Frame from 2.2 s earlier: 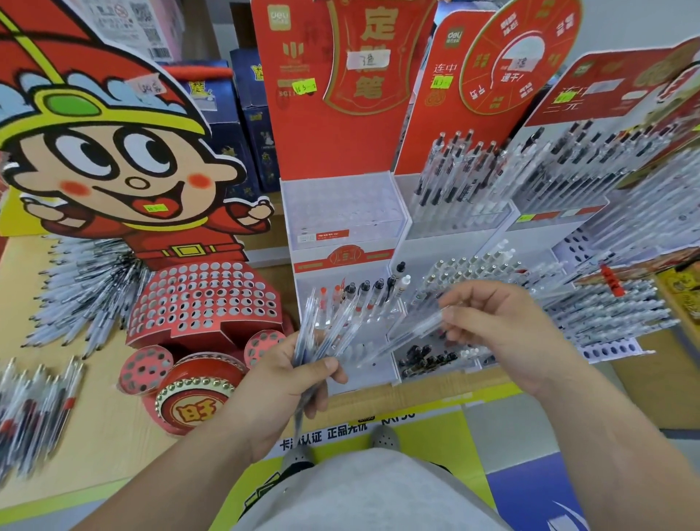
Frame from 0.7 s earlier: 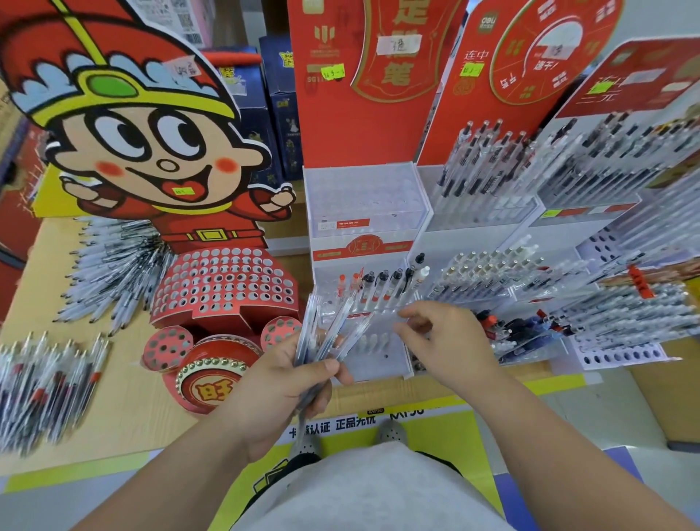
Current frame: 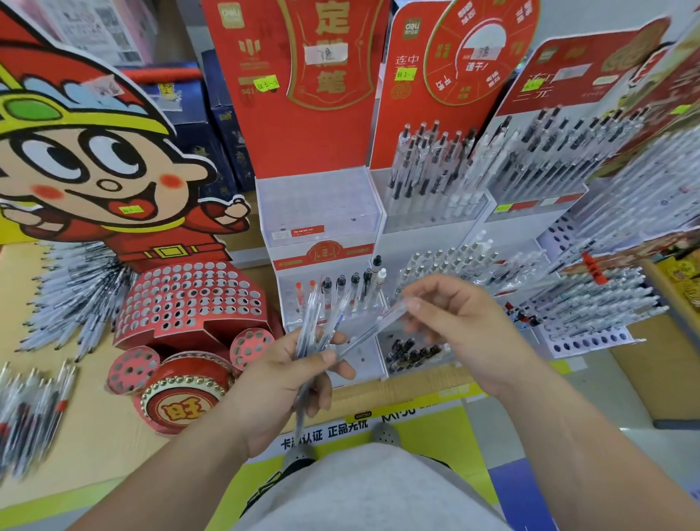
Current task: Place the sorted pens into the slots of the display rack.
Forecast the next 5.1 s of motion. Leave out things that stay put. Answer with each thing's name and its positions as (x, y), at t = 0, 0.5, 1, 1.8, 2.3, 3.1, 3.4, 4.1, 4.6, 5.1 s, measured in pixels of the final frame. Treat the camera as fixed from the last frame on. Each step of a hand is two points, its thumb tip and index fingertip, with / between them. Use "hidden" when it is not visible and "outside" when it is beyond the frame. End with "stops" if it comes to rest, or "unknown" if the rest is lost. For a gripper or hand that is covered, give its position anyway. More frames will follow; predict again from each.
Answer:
bunch of clear gel pens: (310, 348) (289, 357) (279, 372) (282, 370) (272, 392) (194, 402) (179, 415) (181, 406) (189, 411) (205, 409)
clear gel pen: (372, 330) (393, 332) (380, 339) (373, 338) hidden hidden hidden hidden hidden hidden
left hand: (333, 351)/(342, 339) (308, 360)/(318, 349) (301, 374)/(308, 357) (304, 379)/(311, 362) (293, 381)/(306, 392) (214, 388)/(215, 408) (201, 394)/(202, 418) (198, 391)/(212, 398) (200, 399)/(217, 397) (218, 393)/(237, 386)
right hand: (407, 304)/(402, 299) (404, 332)/(398, 328) (384, 333)/(380, 333) (369, 336)/(365, 319) (311, 351)/(318, 356) (325, 369)/(328, 355) (311, 363)/(309, 348) (304, 372)/(306, 356) (305, 370)/(306, 358) (288, 365)/(306, 363)

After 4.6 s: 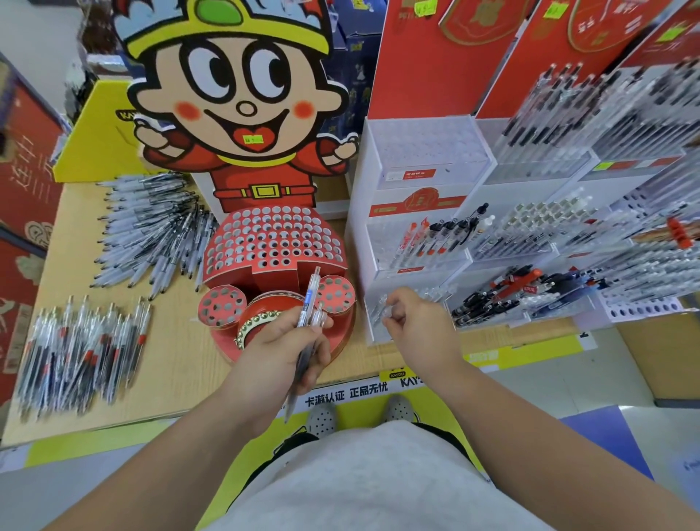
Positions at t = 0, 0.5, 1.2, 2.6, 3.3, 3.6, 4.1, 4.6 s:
bunch of clear gel pens: (305, 337) (321, 336) hidden hidden hidden hidden hidden hidden
clear gel pen: hidden hidden (391, 335) (393, 315) hidden hidden hidden hidden
clear gel pen with blue label: hidden hidden (349, 307) (335, 309) (413, 319) (441, 302) (415, 306) (399, 309)
left hand: (314, 328)/(331, 327) (333, 322)/(349, 318) (359, 309)/(376, 321) (335, 311)/(347, 343) (402, 305)/(416, 325) (389, 301)/(383, 290) (385, 303)/(387, 293) (386, 306)/(388, 296)
right hand: (388, 315)/(389, 304) (380, 307)/(396, 307) (425, 305)/(424, 309) (394, 313)/(396, 307) (446, 292)/(445, 293) (466, 287)/(466, 288) (418, 301)/(419, 303) (402, 308)/(410, 308)

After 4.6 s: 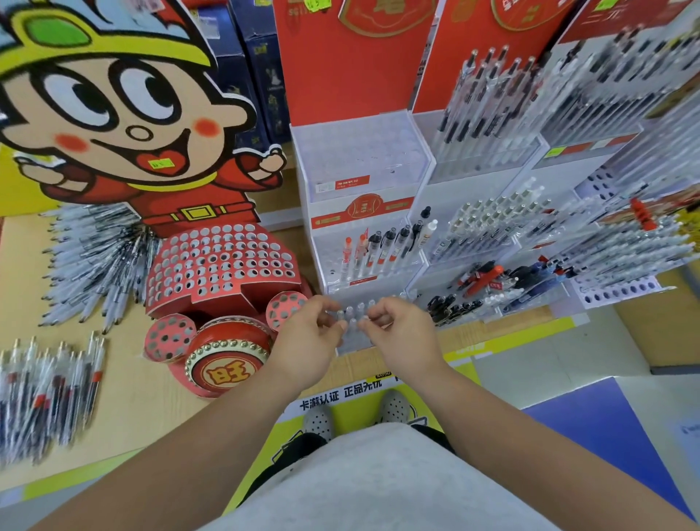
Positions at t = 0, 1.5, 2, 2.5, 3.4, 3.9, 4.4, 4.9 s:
bunch of clear pens with red bands: (48, 396) (48, 396) (48, 396) (45, 396) (72, 389) (64, 392) stops
left hand: (342, 321)/(343, 310) outside outside outside (39, 386)/(8, 371) (29, 394)/(3, 394) (27, 395)/(17, 395) (33, 391)/(24, 394)
right hand: (360, 320)/(367, 320) (43, 413)/(58, 397) (18, 398)/(52, 378) (42, 380)/(106, 352) (85, 382)/(114, 350) (72, 382)/(96, 365) (58, 383)/(84, 369) (49, 384)/(76, 382)

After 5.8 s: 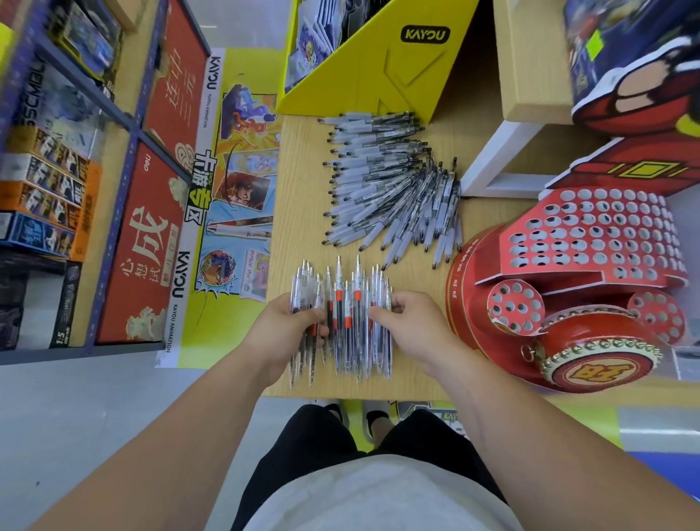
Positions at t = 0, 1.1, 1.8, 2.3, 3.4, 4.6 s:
bunch of clear pens with red bands: (345, 320) (466, 361) outside outside outside outside
left hand: (319, 312)/(321, 307) (490, 341)/(445, 313) outside outside outside outside
right hand: (368, 307)/(385, 315) (487, 342)/(494, 362) outside outside outside outside

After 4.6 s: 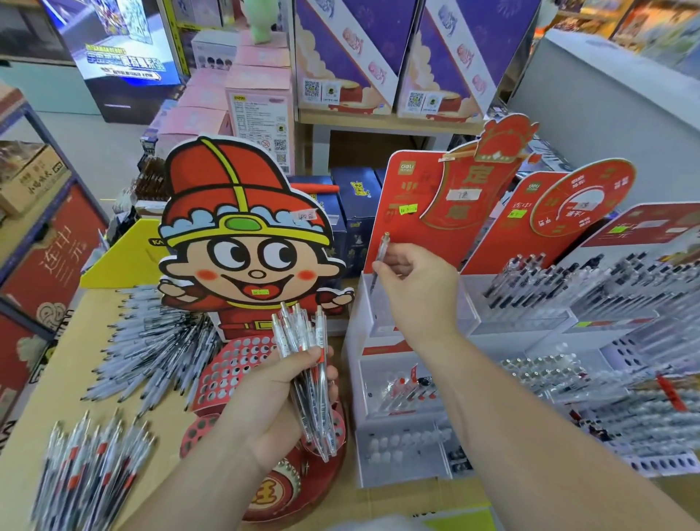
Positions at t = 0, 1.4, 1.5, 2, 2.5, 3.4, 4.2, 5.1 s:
bunch of clear pens with red bands: (310, 380) (326, 381) (321, 380) (311, 374) (317, 374) (334, 377) (330, 377) (327, 373)
clear pen with red band: hidden (366, 351) (397, 309) (413, 252) (393, 263) stops
clear pen with red band: hidden hidden hidden hidden hidden (351, 375) (456, 251) (405, 263)
left hand: (323, 348)/(333, 351) (354, 358)/(361, 348) (348, 356)/(355, 351) (334, 346)/(340, 341) (338, 343)/(343, 332) (363, 347)/(373, 348) (358, 347)/(359, 345) (348, 342)/(353, 340)
right hand: (379, 261)/(375, 251) (387, 312)/(385, 317) (422, 284)/(417, 283) (429, 233)/(431, 233) (403, 251)/(404, 259) (359, 328)/(358, 336) (476, 234)/(481, 236) (415, 247)/(415, 255)

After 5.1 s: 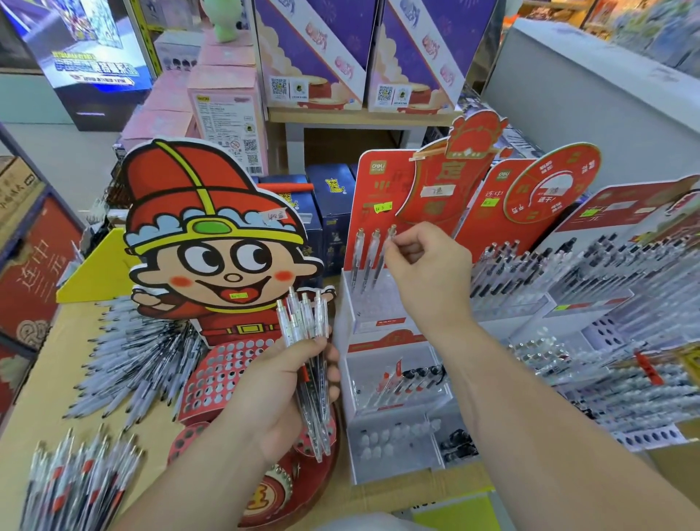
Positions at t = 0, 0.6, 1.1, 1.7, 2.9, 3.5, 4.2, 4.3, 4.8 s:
bunch of clear pens with red bands: (310, 372) (312, 368) (319, 372) (322, 371) (321, 367) (346, 372) (339, 367) stops
clear pen with red band: hidden hidden (362, 330) (419, 239) (395, 257) stops
clear pen with red band: hidden hidden hidden hidden hidden (367, 352) (413, 285) (415, 281) (399, 294)
left hand: (329, 340)/(334, 338) (342, 344)/(345, 349) (349, 333)/(363, 332) (338, 330)/(356, 327) (339, 327)/(355, 319) (375, 346)/(385, 347) (368, 333)/(373, 329) (368, 330)/(373, 326) (368, 336)/(369, 333)
right hand: (392, 241)/(392, 249) (357, 296)/(359, 306) (385, 299)/(385, 307) (433, 224)/(432, 232) (403, 248)/(405, 259) (372, 313)/(377, 328) (436, 261)/(439, 264) (439, 255)/(440, 257) (426, 267)/(417, 260)

